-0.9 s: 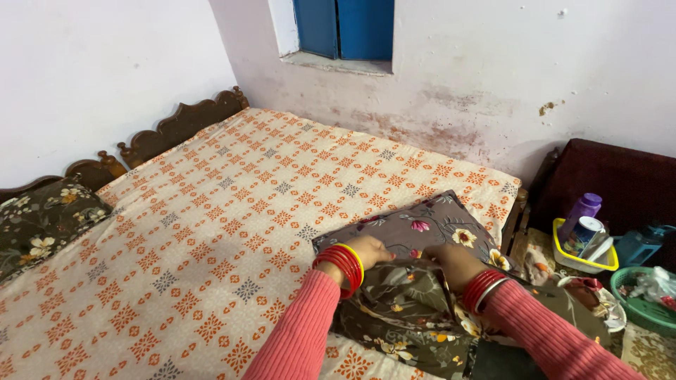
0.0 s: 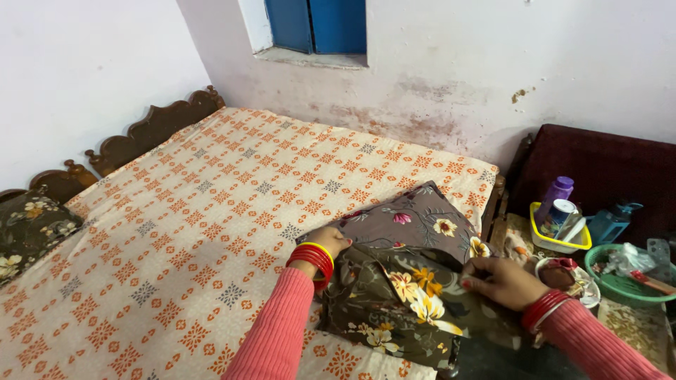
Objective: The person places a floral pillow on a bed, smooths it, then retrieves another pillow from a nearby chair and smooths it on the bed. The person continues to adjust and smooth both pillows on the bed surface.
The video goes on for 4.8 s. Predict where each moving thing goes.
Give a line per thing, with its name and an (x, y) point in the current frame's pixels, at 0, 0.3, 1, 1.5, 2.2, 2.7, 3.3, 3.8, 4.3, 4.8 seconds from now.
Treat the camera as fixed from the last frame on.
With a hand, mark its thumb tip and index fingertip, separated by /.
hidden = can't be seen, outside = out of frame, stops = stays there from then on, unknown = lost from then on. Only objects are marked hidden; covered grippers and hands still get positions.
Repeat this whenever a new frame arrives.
olive green floral pillow: (407, 308) (407, 311) (416, 315) (426, 276) (393, 194) (391, 252) (392, 264) (394, 263) (398, 272) (400, 270)
left hand: (358, 240)/(346, 245) (363, 261)/(348, 260) (370, 271)/(364, 268) (376, 192)/(374, 196) (354, 161)/(354, 170) (357, 290)/(356, 287) (364, 315)/(357, 301) (359, 321)/(364, 314) (371, 352)/(372, 349) (360, 280)/(333, 278)
right hand: (465, 285)/(465, 276) (459, 281)/(464, 277) (448, 291)/(450, 279) (472, 212)/(473, 212) (437, 179)/(435, 177) (427, 305)/(428, 302) (420, 321)/(423, 310) (393, 357)/(380, 331) (431, 356)/(437, 349) (441, 279)/(461, 278)

